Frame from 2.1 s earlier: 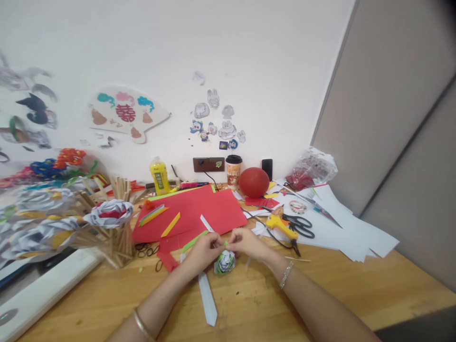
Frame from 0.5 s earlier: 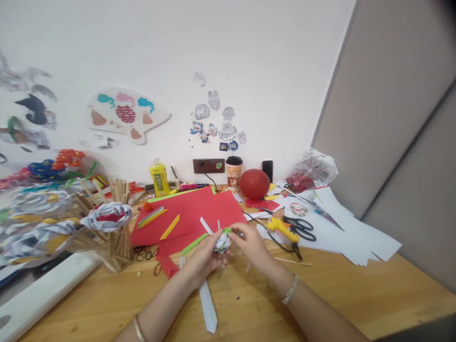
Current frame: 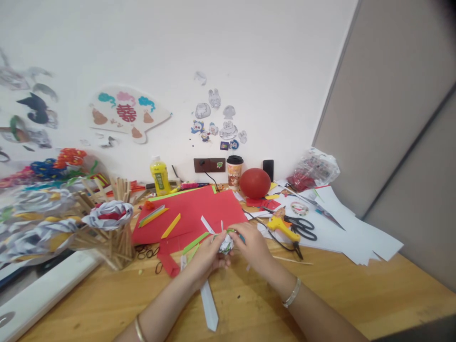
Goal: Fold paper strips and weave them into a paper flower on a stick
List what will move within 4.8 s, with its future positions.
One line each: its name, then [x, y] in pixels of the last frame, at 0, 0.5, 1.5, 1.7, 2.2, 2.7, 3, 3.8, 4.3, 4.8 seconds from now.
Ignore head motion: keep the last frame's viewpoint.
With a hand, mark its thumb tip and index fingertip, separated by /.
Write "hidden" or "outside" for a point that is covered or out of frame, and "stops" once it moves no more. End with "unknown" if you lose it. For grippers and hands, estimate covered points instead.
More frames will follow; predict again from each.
green and white woven paper flower: [226, 244] [221, 241] [219, 237] [222, 239] [229, 250] [232, 258] [229, 270] [228, 267] [226, 252] [219, 252]
left hand: [227, 231]/[230, 242] [225, 230]/[226, 239] [219, 228]/[221, 234] [222, 228]/[224, 235] [228, 238]/[231, 242] [231, 245]/[227, 246] [231, 254]/[226, 252] [223, 256]/[224, 259] [226, 233]/[232, 249] [220, 231]/[222, 241]
right hand: [232, 233]/[229, 237] [230, 238]/[223, 229] [229, 255]/[218, 239] [242, 239]/[231, 228] [229, 239]/[227, 236] [229, 245]/[232, 244] [228, 256]/[231, 252] [229, 253]/[228, 254] [229, 238]/[226, 237] [225, 247]/[218, 246]

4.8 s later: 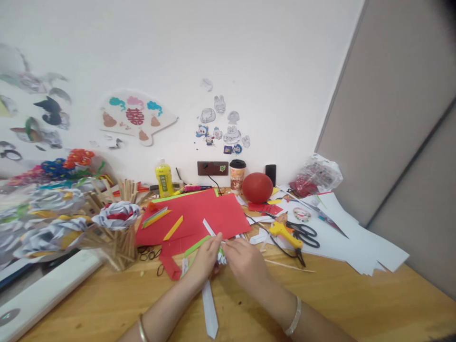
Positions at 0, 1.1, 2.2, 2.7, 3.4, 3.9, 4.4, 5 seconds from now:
green and white woven paper flower: [222, 256] [223, 260] [228, 256] [221, 252] [220, 245] [222, 244] [222, 246] [222, 247]
right hand: [228, 251]/[221, 250] [225, 252]/[220, 245] [235, 244]/[232, 249] [231, 255]/[220, 240] [243, 244]/[231, 237] [235, 241]/[230, 239] [235, 239]/[231, 237] [234, 238]/[224, 238]

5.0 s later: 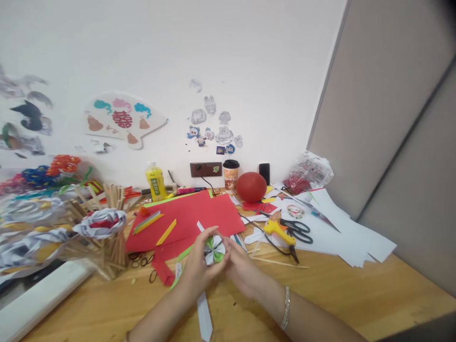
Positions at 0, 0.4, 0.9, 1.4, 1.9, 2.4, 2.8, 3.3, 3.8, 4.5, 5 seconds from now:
left hand: [222, 253]/[216, 231] [225, 260]/[220, 234] [220, 240]/[214, 227] [211, 233]/[219, 237] [216, 235]/[221, 241] [213, 236]/[218, 240] [216, 239]/[218, 239] [217, 238]/[219, 241] [214, 237]/[216, 234] [224, 263]/[222, 237] [226, 263]/[223, 246]
right hand: [225, 240]/[217, 240] [226, 242]/[214, 240] [228, 236]/[215, 237] [213, 262]/[211, 241] [209, 272]/[210, 239] [208, 271]/[209, 238] [211, 262]/[210, 236] [206, 270]/[210, 232] [216, 261]/[212, 236] unknown

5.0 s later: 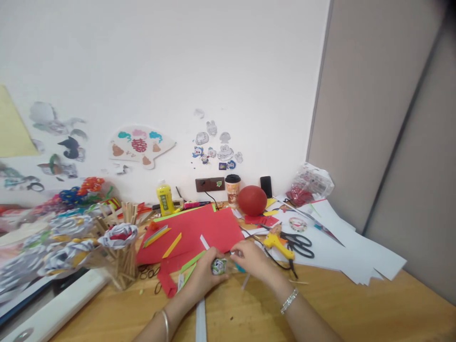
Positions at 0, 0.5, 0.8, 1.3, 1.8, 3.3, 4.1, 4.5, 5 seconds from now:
green and white woven paper flower: [219, 266] [211, 252] [206, 249] [212, 250] [221, 264] [217, 259] [221, 275] [223, 270] [223, 268]
thin wooden stick: hidden hidden hidden hidden hidden hidden hidden [245, 250] [263, 220]
left hand: [226, 277]/[224, 260] [213, 252]/[217, 251] [198, 240]/[207, 246] [214, 255]/[216, 244] [220, 273]/[228, 258] [219, 266]/[221, 248] [222, 259]/[223, 268] [221, 260]/[223, 261] [224, 263]/[226, 262]
right hand: [234, 256]/[232, 256] [238, 250]/[234, 251] [234, 251]/[230, 254] [238, 246]/[233, 248] [234, 251]/[230, 254] [238, 256]/[235, 257] [243, 259]/[245, 258] [250, 253]/[249, 255] [268, 218]/[265, 218]

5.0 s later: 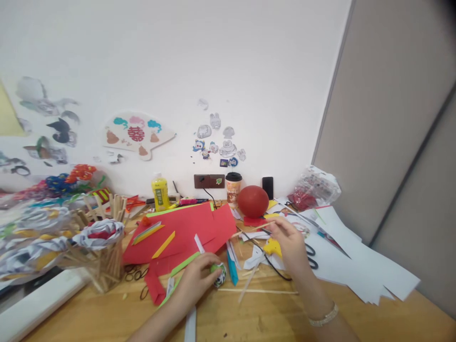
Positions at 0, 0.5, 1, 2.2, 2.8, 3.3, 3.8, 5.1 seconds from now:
green and white woven paper flower: [219, 275] [222, 278] [219, 277] [218, 285] [218, 287] [218, 283] [220, 287] [219, 290]
thin wooden stick: [266, 224] [274, 257] [266, 269] [264, 270] [267, 279] [266, 269] [264, 271] [265, 276]
left hand: [220, 269]/[222, 268] [216, 278]/[225, 267] [217, 274]/[222, 267] [219, 271]/[220, 274] [217, 274]/[219, 275] [214, 270]/[217, 272] [217, 274]/[222, 271] [217, 273]/[220, 275]
right hand: [273, 223]/[269, 222] [240, 268]/[227, 266] [225, 270]/[225, 275] [223, 269]/[219, 275] [224, 269]/[223, 272] [226, 261]/[227, 269] [225, 269]/[219, 273] [225, 270]/[220, 277]

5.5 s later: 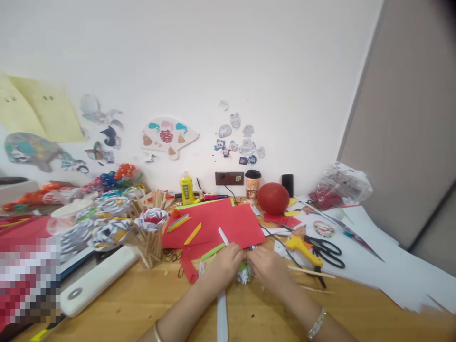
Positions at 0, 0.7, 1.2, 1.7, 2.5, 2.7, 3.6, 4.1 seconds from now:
green and white woven paper flower: [244, 272] [245, 266] [246, 263] [244, 266] [248, 268] [248, 268] [249, 267] [248, 261]
thin wooden stick: [294, 269] [294, 262] [296, 262] [301, 271] [287, 272] [287, 272] [284, 274] [298, 272]
left hand: [241, 258]/[242, 262] [240, 255]/[241, 260] [239, 256]/[240, 261] [240, 256]/[243, 258] [241, 257]/[246, 252] [242, 257]/[247, 253] [243, 256]/[245, 254] [240, 252]/[237, 258]
right hand: [251, 257]/[250, 264] [255, 252]/[255, 256] [263, 251]/[260, 252] [260, 250]/[259, 254] [248, 252]/[248, 259] [248, 252]/[246, 258] [248, 250]/[248, 255] [253, 254]/[249, 245]

